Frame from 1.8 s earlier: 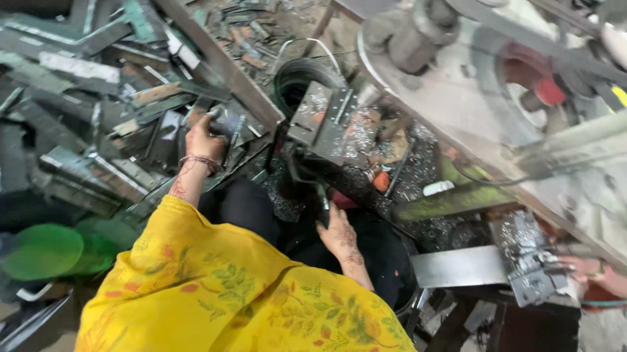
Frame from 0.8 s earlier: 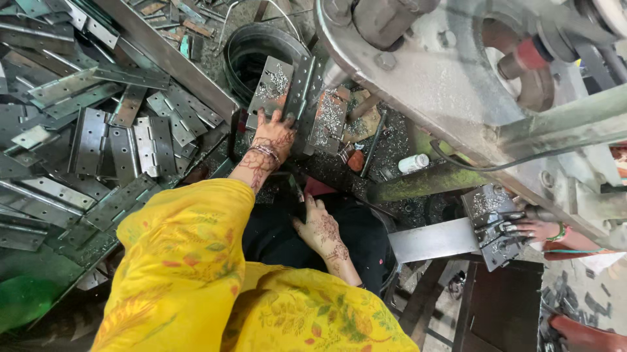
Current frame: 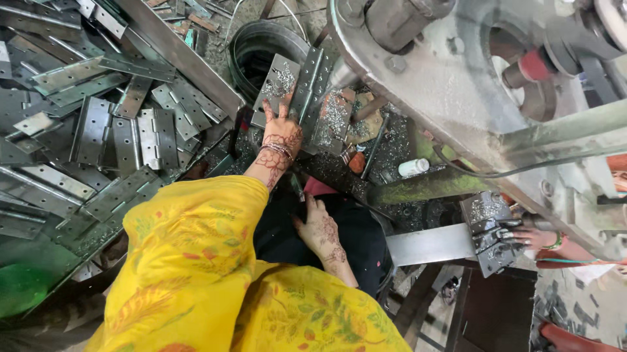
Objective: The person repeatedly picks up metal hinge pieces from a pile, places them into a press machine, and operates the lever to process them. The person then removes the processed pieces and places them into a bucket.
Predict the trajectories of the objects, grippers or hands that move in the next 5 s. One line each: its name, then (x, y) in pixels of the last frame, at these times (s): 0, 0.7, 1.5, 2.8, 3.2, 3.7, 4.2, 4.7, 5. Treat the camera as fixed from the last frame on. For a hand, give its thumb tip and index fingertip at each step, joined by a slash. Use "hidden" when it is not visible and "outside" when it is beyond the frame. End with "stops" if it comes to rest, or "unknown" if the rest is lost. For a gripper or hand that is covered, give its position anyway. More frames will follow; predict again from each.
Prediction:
steel butt hinge: (307, 108) (308, 100) (312, 88) (301, 121) (307, 135) (321, 132) (301, 125) (306, 117) (306, 114)
bent metal lever with black grip: (301, 197) (296, 200) (298, 197) (298, 197) (301, 196) (301, 199) (299, 202) (298, 204) (291, 206)
left hand: (295, 136)/(294, 127) (299, 128)/(296, 122) (298, 127)/(297, 113) (285, 155)/(284, 148) (298, 144)/(302, 135) (292, 120)/(303, 113) (280, 138)/(284, 119) (292, 141)/(296, 131) (290, 143)/(293, 133)
right hand: (295, 220)/(309, 195) (288, 223)/(304, 198) (291, 223)/(305, 195) (291, 221)/(308, 194) (293, 219)/(308, 195) (333, 159)/(344, 145) (301, 165)/(301, 147) (287, 230)/(309, 204) (279, 229)/(298, 208)

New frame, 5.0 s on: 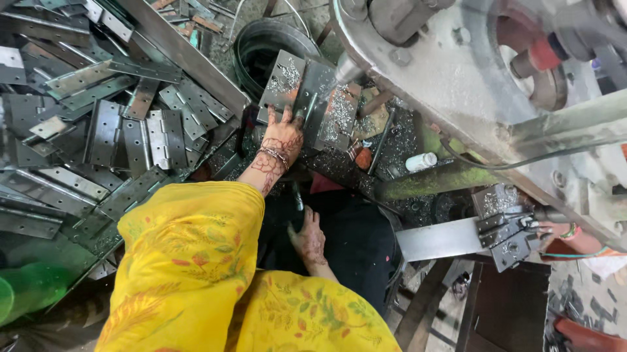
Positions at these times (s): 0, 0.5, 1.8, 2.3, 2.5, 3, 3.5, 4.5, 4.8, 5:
steel butt hinge: (311, 110) (309, 97) (316, 86) (317, 77) (310, 82) (310, 82) (310, 82) (310, 82) (306, 79) (308, 75)
steel butt hinge: hidden hidden hidden hidden hidden hidden (139, 203) (266, 120) (300, 122) (295, 122)
left hand: (295, 140)/(299, 130) (300, 128)/(298, 119) (301, 125)/(301, 108) (303, 115)/(307, 99) (298, 108)/(297, 99) (159, 175)/(151, 155) (139, 214)/(129, 194) (258, 127)/(257, 106) (287, 149)/(293, 138) (288, 152)/(288, 140)

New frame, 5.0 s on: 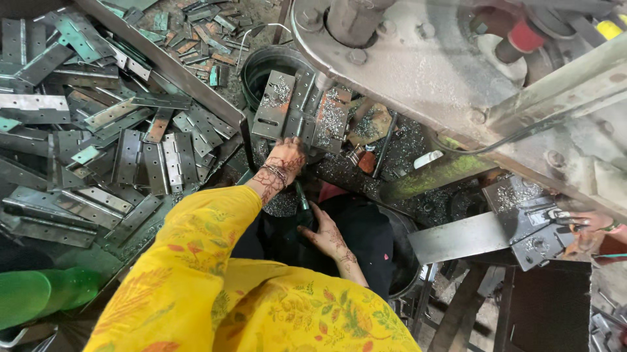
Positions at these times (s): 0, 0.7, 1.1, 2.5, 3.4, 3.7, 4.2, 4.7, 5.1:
steel butt hinge: (308, 89) (316, 84) (318, 77) hidden hidden hidden hidden hidden hidden
steel butt hinge: (299, 132) (307, 123) (310, 117) (308, 109) (309, 97) (313, 91) (306, 98) (301, 129) (305, 135)
left hand: (295, 160)/(295, 149) (302, 146)/(306, 141) (301, 145)/(301, 135) (302, 136)/(300, 130) (299, 130)/(302, 113) (303, 121)/(305, 110) (299, 131)/(302, 118) (295, 159)/(294, 150) (303, 148)/(305, 138)

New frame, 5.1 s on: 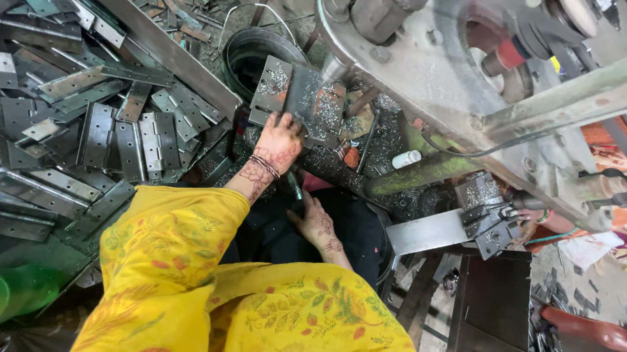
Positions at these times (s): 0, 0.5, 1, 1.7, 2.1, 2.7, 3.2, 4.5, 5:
steel butt hinge: (300, 129) (327, 122) (298, 121) (301, 115) (299, 104) (298, 99) (306, 90) (297, 86) (297, 86)
left hand: (297, 142)/(300, 132) (301, 109)/(302, 97) (289, 159)/(290, 134) (290, 139)/(292, 129) (290, 133)/(290, 123) (292, 129)/(291, 121) (294, 126)/(293, 116) (248, 126)/(248, 109) (113, 211)/(114, 196)
right hand: (290, 214)/(305, 190) (340, 146)/(344, 142) (296, 170)/(299, 143) (282, 226)/(299, 203) (292, 218)/(306, 191) (290, 220)/(304, 192) (282, 223)/(297, 199) (297, 220)/(302, 191) (291, 220)/(297, 193)

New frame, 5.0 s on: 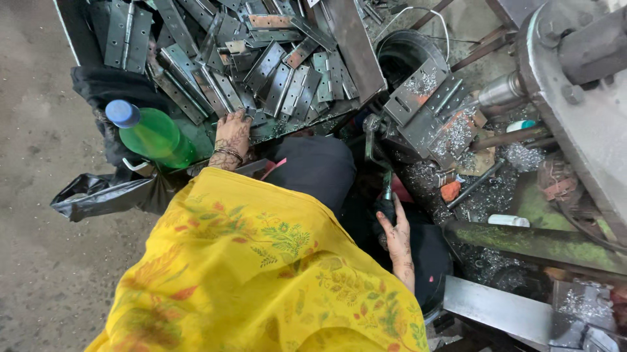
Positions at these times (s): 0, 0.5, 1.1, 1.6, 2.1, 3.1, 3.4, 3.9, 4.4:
steel butt hinge: (447, 97) (447, 97) (447, 97) (447, 97) (447, 97) (457, 89) (463, 84) hidden hidden
steel butt hinge: (247, 122) (250, 124) (247, 118) (266, 104) (413, 112) (429, 122) (435, 118) (438, 114) (439, 106)
bent metal lever with black grip: (387, 191) (388, 192) (388, 194) (389, 195) (394, 196) (388, 192) (374, 195) (383, 196) (385, 191)
left hand: (244, 129)/(249, 118) (251, 125)/(255, 117) (240, 109)/(244, 100) (255, 112)/(264, 94) (407, 110)/(417, 98) (403, 140)/(402, 137) (404, 140)/(405, 136) (416, 135)/(417, 127) (415, 130)/(416, 123)
right hand: (377, 214)/(392, 194) (378, 215)/(394, 195) (379, 216)/(394, 196) (375, 217)/(392, 197) (376, 216)/(397, 195) (369, 210)/(393, 195) (355, 209)/(380, 197) (366, 210)/(390, 197) (365, 208)/(390, 193)

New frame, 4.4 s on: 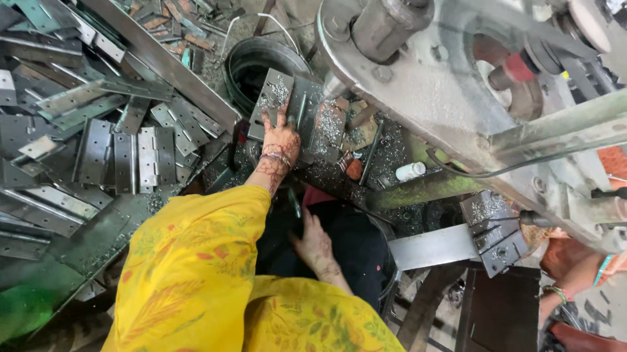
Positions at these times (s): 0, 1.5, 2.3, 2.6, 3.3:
steel butt hinge: (301, 110) (308, 96) (301, 131) (300, 148) (301, 147)
left hand: (293, 141)/(291, 134) (294, 127)/(297, 115) (287, 164)/(287, 154) (294, 152)/(296, 144) (279, 145)/(282, 123)
right hand: (289, 236)/(304, 208) (282, 238)/(298, 213) (294, 237)/(308, 209) (298, 224)/(309, 205) (313, 179)/(317, 166)

